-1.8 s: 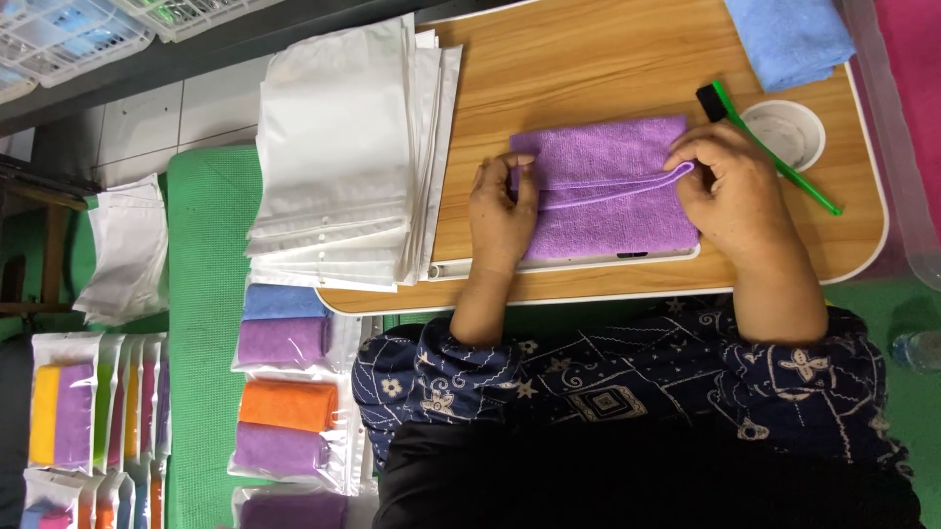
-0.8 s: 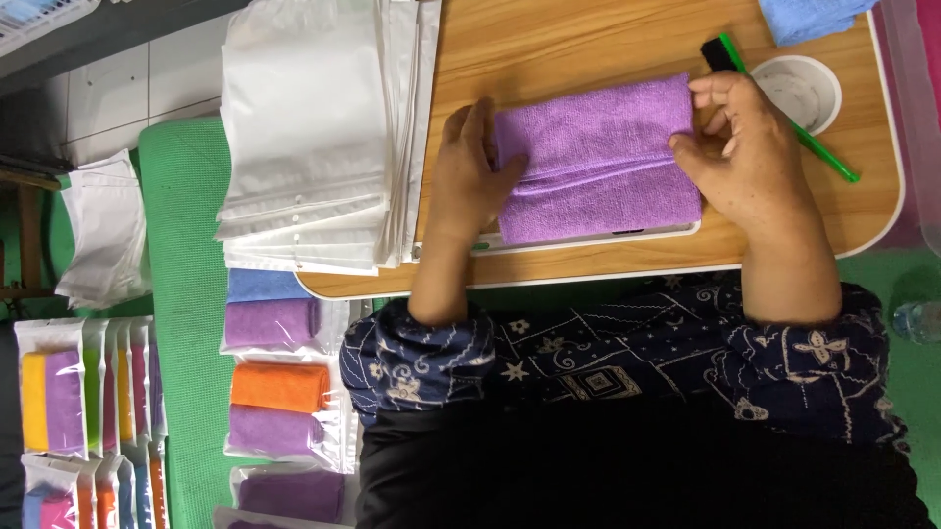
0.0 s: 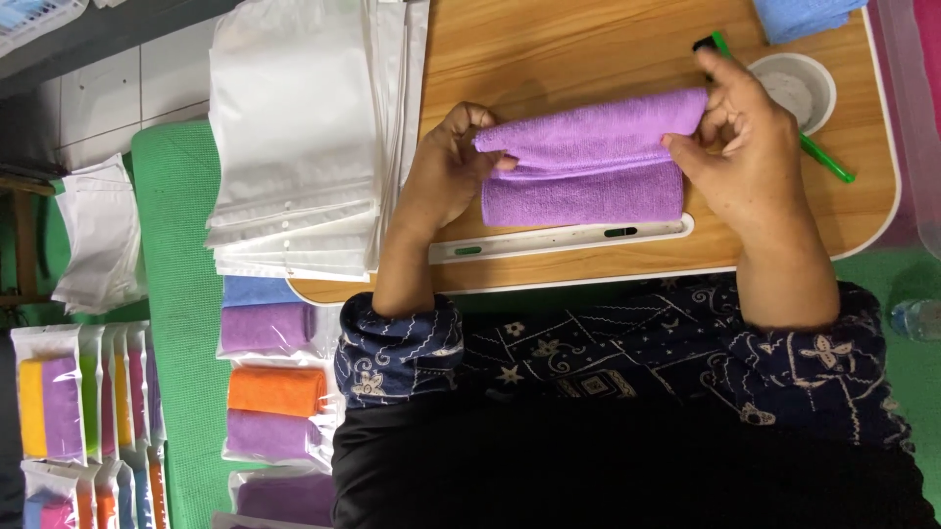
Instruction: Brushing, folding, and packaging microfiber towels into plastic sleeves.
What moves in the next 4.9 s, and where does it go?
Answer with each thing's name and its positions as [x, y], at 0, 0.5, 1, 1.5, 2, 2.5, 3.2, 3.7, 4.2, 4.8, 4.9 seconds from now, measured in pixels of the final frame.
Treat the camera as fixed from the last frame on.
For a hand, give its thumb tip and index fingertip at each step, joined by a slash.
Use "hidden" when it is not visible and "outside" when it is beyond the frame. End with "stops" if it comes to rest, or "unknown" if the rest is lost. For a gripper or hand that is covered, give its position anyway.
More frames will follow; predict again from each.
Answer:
purple microfiber towel: [587, 157] [588, 170] [578, 177] [591, 158] [602, 53] outside outside outside stops
green brush with black bristles: [775, 109] [775, 109] [775, 109] [775, 109] [776, 100] [851, 62] outside [792, 26] [733, 63] [687, 72] [687, 72]
left hand: [512, 162]/[496, 136] [522, 227]/[500, 196] [513, 212]/[469, 149] [505, 173]/[452, 105] [586, 84]/[500, 25] [646, 0]/outside [732, 13]/outside [533, 131]/[551, 61] [302, 205]/[320, 176] [326, 188]/[329, 193] [316, 176]/[312, 188]
right hand: [664, 139]/[697, 54] [676, 171]/[664, 146] [649, 187]/[656, 114] [652, 187]/[665, 155] [723, 141]/[763, 100] [872, 123]/[872, 99] [827, 69]/[821, 18] [769, 87]/[794, 38] [752, 101]/[771, 61] [715, 130]/[721, 99] [715, 129]/[721, 101]

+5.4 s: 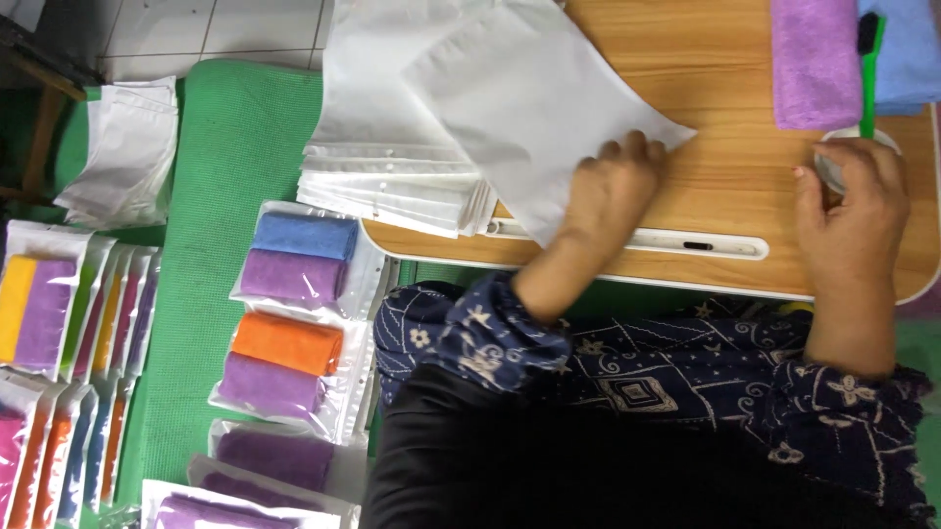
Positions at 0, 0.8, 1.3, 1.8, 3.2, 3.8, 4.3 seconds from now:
purple microfiber towel: [816, 59] [807, 44] [713, 86] [666, 110] [810, 159] [802, 166] [737, 210]
white and clear plastic sleeve: [541, 115] [551, 110] [537, 101] [537, 101] [637, 87] [626, 84] [609, 92]
left hand: [638, 156]/[642, 159] [693, 159]/[667, 148] [694, 111]/[670, 53] [649, 112]/[651, 68] [661, 195]/[646, 174] [638, 179]/[650, 167] [644, 188]/[659, 170]
right hand: [807, 167]/[821, 149] [777, 124]/[766, 93] [763, 152]/[738, 118] [688, 203]/[670, 182] [828, 167]/[889, 90] [822, 175]/[889, 93] [763, 209]/[778, 134]

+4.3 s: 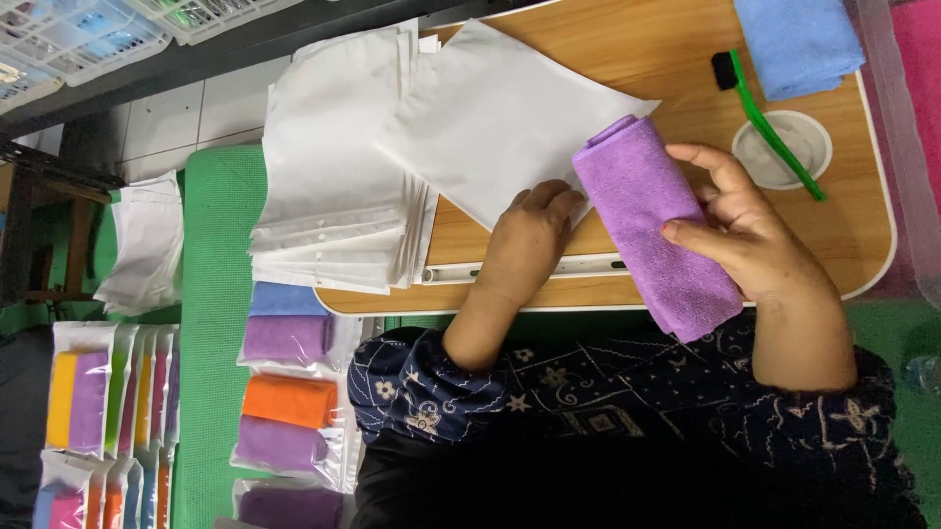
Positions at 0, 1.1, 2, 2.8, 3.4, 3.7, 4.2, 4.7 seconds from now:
purple microfiber towel: [656, 228] [662, 244] [623, 222] [590, 201] [560, 169] [524, 160] [506, 139] [505, 144]
white and clear plastic sleeve: [512, 132] [572, 97] [583, 116] [577, 115] [590, 140] [584, 142] [571, 143] [573, 142]
left hand: [567, 217]/[577, 197] [599, 218]/[622, 165] [602, 227]/[628, 175] [606, 230]/[632, 181] [610, 246]/[654, 201] [605, 249]/[643, 206] [598, 244]/[636, 201] [578, 254]/[627, 208]
right hand: [666, 230]/[669, 151] [649, 235]/[641, 167] [662, 327]/[638, 250] [646, 282]/[607, 225] [591, 237]/[592, 199] [598, 230]/[572, 164] [557, 208]/[528, 160] [641, 260]/[625, 252]

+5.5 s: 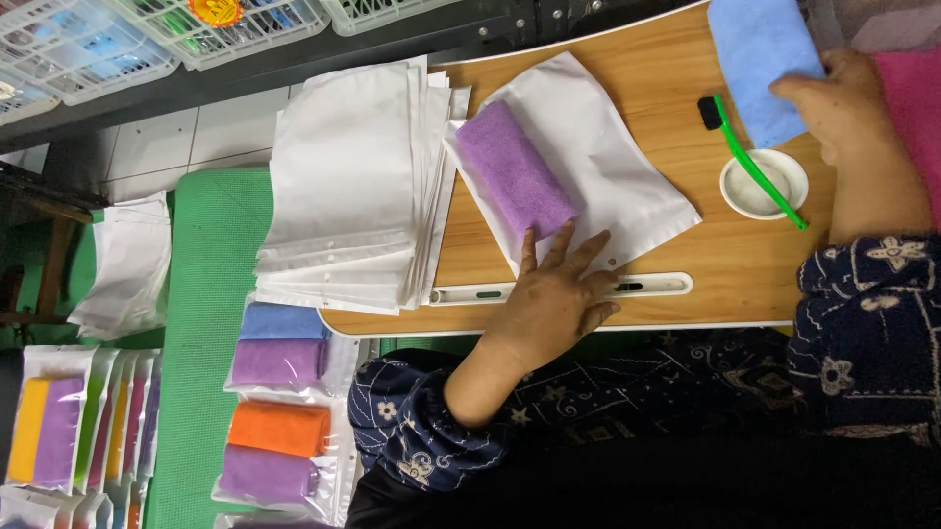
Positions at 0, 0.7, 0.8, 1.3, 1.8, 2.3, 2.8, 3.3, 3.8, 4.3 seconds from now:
blue microfiber towel: [766, 62] [663, 221] [674, 228] [739, 290] [703, 327] [697, 339] [690, 313] [673, 269] [655, 265] [600, 204]
white and clear plastic sleeve: [570, 170] [555, 175] [555, 175] [562, 178] [574, 185] [572, 187] stops
left hand: [614, 309]/[620, 278] [654, 191]/[608, 134] [661, 210]/[588, 138] [609, 259]/[612, 219] [596, 249]/[606, 210] [598, 253]/[608, 215] [598, 261]/[613, 221] [613, 275]/[629, 236] [637, 260]/[652, 220] [628, 263]/[648, 218]
right hand: [777, 90]/[789, 87] [682, 246]/[680, 196] [689, 233]/[685, 198] [749, 284]/[728, 251] [686, 305]/[673, 303] [679, 310]/[644, 276] [685, 287]/[667, 232] [673, 250]/[687, 239] [684, 349]/[669, 313] [644, 292]/[647, 254]

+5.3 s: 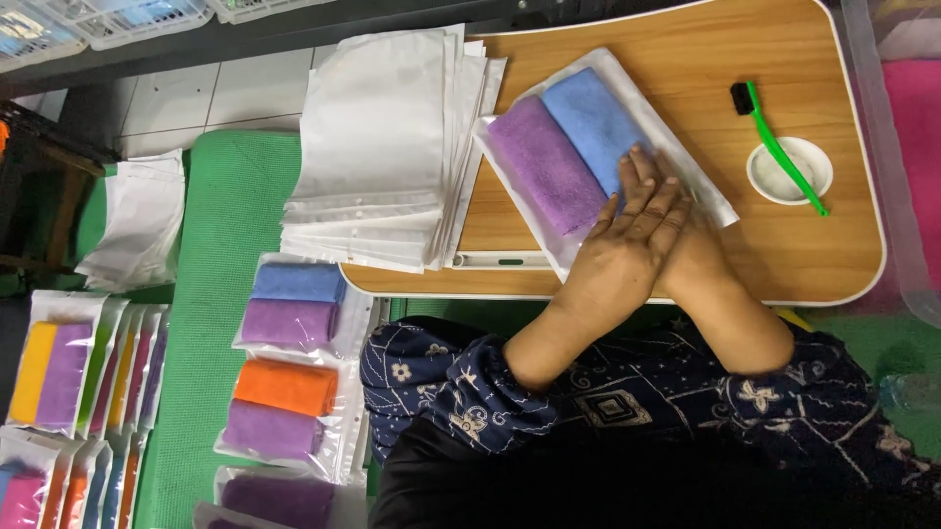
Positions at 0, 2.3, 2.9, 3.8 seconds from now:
purple microfiber towel: [545, 165] [309, 278] [54, 461] [247, 432]
blue microfiber towel: [600, 129] [367, 243] [85, 402] [261, 387]
white and clear plastic sleeve: [601, 165] [362, 270] [115, 424] [278, 410]
left hand: [664, 235]/[687, 198] [314, 311]/[283, 282] [101, 470]/[64, 472] [266, 437]/[244, 436]
right hand: [613, 207]/[616, 192] [459, 293]/[382, 204] [202, 378]/[180, 384] [345, 377]/[320, 369]

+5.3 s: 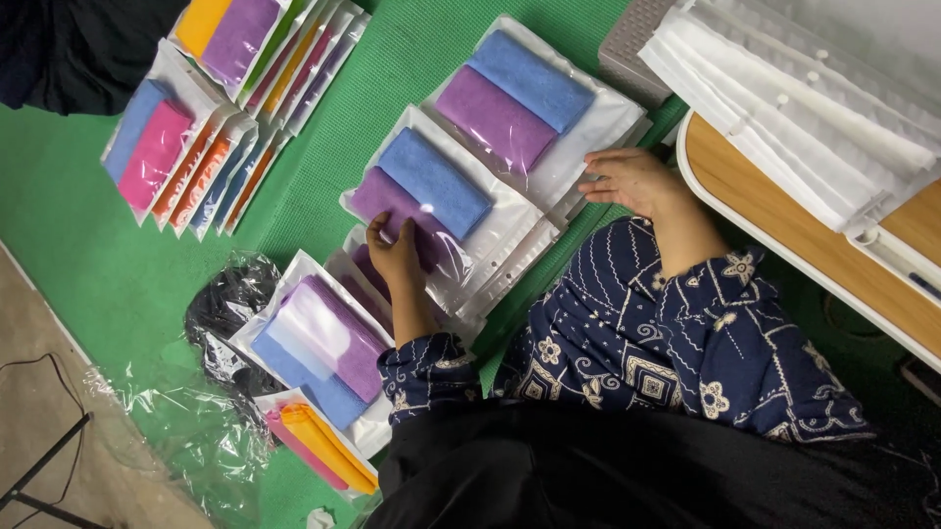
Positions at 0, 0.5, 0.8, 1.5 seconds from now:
purple microfiber towel: [400, 217] [421, 132] [496, 128] [493, 125]
blue microfiber towel: [435, 182] [462, 82] [532, 90] [525, 85]
white and clear plastic sleeve: [441, 212] [469, 125] [535, 123] [532, 119]
left hand: [411, 222]/[387, 217] [430, 139]/[394, 131] [499, 142]/[480, 120] [491, 145]/[476, 126]
right hand: [591, 165]/[585, 157] [565, 143]/[565, 146] [604, 151]/[625, 127] [604, 155]/[667, 100]

